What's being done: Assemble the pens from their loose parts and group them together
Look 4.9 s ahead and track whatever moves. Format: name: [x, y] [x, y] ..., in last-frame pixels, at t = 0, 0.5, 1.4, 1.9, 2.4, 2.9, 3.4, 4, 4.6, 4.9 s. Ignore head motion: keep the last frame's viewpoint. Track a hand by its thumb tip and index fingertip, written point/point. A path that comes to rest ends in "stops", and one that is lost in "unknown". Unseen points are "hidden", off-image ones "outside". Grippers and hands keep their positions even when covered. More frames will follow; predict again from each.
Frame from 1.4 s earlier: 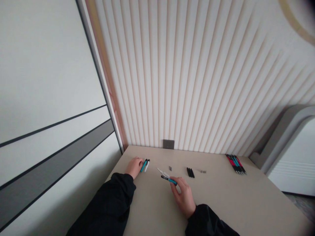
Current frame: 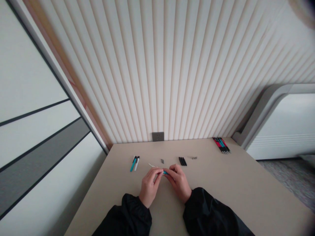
turquoise pen barrel: [165, 173] [169, 175] [153, 169] [157, 172] hidden hidden hidden hidden hidden [155, 172]
white ink refill: hidden hidden [163, 172] [166, 170] [165, 175] [164, 175] [158, 166] stops
left hand: [161, 174]/[164, 172] [163, 176]/[165, 172] [153, 172]/[155, 168] [159, 174]/[160, 171] [163, 179]/[165, 176] [161, 178]/[162, 179] [155, 172]/[156, 170] stops
right hand: [166, 175]/[162, 169] [166, 177]/[165, 173] [171, 173]/[171, 177] [175, 169]/[175, 172] [170, 175]/[168, 177] [170, 175]/[167, 172] [165, 166]/[162, 163] [165, 167]/[165, 168] [167, 168]/[166, 170] [168, 167]/[167, 170]

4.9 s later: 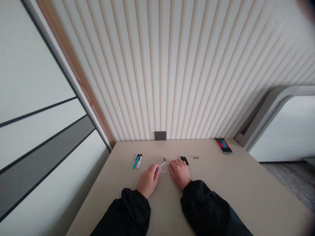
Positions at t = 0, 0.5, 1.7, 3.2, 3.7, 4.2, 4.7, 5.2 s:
turquoise pen barrel: [157, 169] hidden hidden [154, 168] [156, 170] [154, 169] [157, 171] [160, 175]
white ink refill: [161, 165] [164, 168] [168, 178] [156, 161] [157, 163] [155, 163] [159, 165] [164, 166]
black pen grip: [182, 159] [182, 159] [182, 159] [182, 159] [182, 161] [171, 170] stops
small metal spring: hidden [173, 164] [170, 178] [164, 166] [166, 169] [164, 168] hidden hidden
left hand: [159, 170]/[160, 169] [161, 172]/[162, 172] [166, 180]/[165, 181] [161, 164]/[161, 168] [162, 166]/[162, 171] [161, 165]/[161, 167] [164, 168]/[165, 168] [168, 172]/[169, 168]
right hand: [170, 165]/[169, 168] [177, 166]/[174, 166] [173, 179]/[170, 180] [181, 162]/[180, 161] [182, 161]/[182, 162] [176, 171]/[174, 171] [173, 173]/[172, 173] [171, 173]/[170, 173]

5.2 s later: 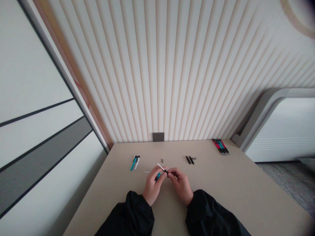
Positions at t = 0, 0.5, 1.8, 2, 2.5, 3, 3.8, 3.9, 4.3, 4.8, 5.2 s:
turquoise pen barrel: [158, 176] [156, 173] [154, 173] [153, 173] [150, 170] [151, 170] [152, 171] [152, 171] [153, 172] stops
white ink refill: [162, 168] [159, 164] [157, 165] [157, 164] [154, 163] [154, 163] [155, 164] stops
black pen grip: [166, 172] [164, 172] [162, 172] [162, 171] [160, 169] [160, 167] [162, 169] [162, 169] [163, 170] stops
left hand: [166, 173]/[167, 170] [162, 170]/[155, 159] [161, 168]/[153, 157] [160, 168]/[152, 157] [157, 165]/[149, 156] [158, 165]/[149, 157] [159, 166]/[150, 159] [159, 167]/[151, 159] [160, 167]/[152, 159] stops
right hand: [169, 174]/[167, 174] [167, 178]/[165, 174] [193, 160]/[190, 157] [196, 159]/[194, 155] [196, 158]/[193, 157] [172, 172]/[169, 170] [168, 174]/[166, 173] [168, 174]/[166, 172] [170, 174]/[168, 170] [167, 174]/[166, 171] [170, 172]/[168, 177]

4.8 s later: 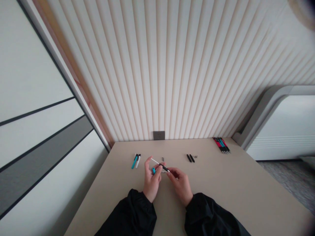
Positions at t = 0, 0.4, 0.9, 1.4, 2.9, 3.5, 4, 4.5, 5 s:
turquoise pen barrel: [154, 170] [155, 173] [155, 173] [154, 172] [154, 174] [153, 173] [155, 173] [157, 177] [153, 168]
white ink refill: [157, 163] [158, 163] [158, 164] [158, 164] [158, 164] [157, 164] [159, 163] [164, 166] [164, 168]
black pen grip: [164, 168] [166, 168] [166, 170] [165, 169] [165, 170] [164, 170] [166, 171] [167, 173] [172, 170]
left hand: [161, 166]/[153, 158] [162, 167]/[155, 160] [163, 168]/[154, 159] [162, 168]/[154, 159] [161, 168]/[152, 158] [161, 168]/[152, 158] [163, 168]/[155, 158] [164, 174]/[161, 159] [159, 172]/[158, 161]
right hand: [168, 173]/[167, 170] [171, 170]/[169, 176] [171, 172]/[165, 182] [168, 175]/[167, 176] [171, 173]/[167, 181] [170, 173]/[167, 183] [169, 173]/[167, 183] [167, 175]/[164, 178] [175, 173]/[172, 175]

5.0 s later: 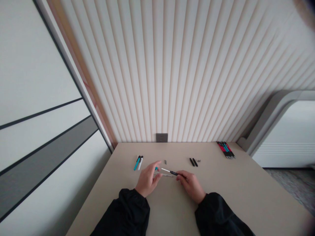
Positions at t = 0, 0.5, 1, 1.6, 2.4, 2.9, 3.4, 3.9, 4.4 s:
turquoise pen barrel: [156, 169] hidden hidden hidden hidden [169, 174] [166, 171] stops
black pen grip: [174, 173] [175, 174] [172, 178] [173, 182] [173, 178] [178, 175] stops
left hand: [161, 174]/[161, 162] [164, 175]/[165, 174] [167, 180]/[169, 176] [169, 184]/[167, 183] [168, 180]/[170, 178] [166, 177]/[167, 174] [161, 171]/[162, 171] stops
right hand: [178, 176]/[175, 178] [180, 177]/[176, 176] [177, 179]/[173, 177] [176, 181]/[175, 187] [177, 178]/[176, 180] [183, 174]/[183, 182] stops

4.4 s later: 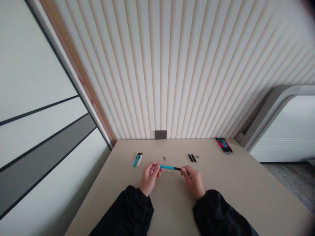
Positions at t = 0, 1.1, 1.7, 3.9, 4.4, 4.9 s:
turquoise pen barrel: [165, 167] [162, 167] [158, 168] [237, 143] [229, 142] [228, 143]
black pen grip: [178, 169] [172, 174] [169, 176] [242, 148] [234, 146] [233, 148]
left hand: [160, 165]/[161, 165] [157, 164]/[155, 162] [158, 165]/[152, 155] unknown
right hand: [183, 168]/[182, 175] [174, 176]/[174, 180] [171, 179]/[170, 180] [241, 150]/[240, 154] [236, 149]/[233, 150] [238, 150]/[235, 147]

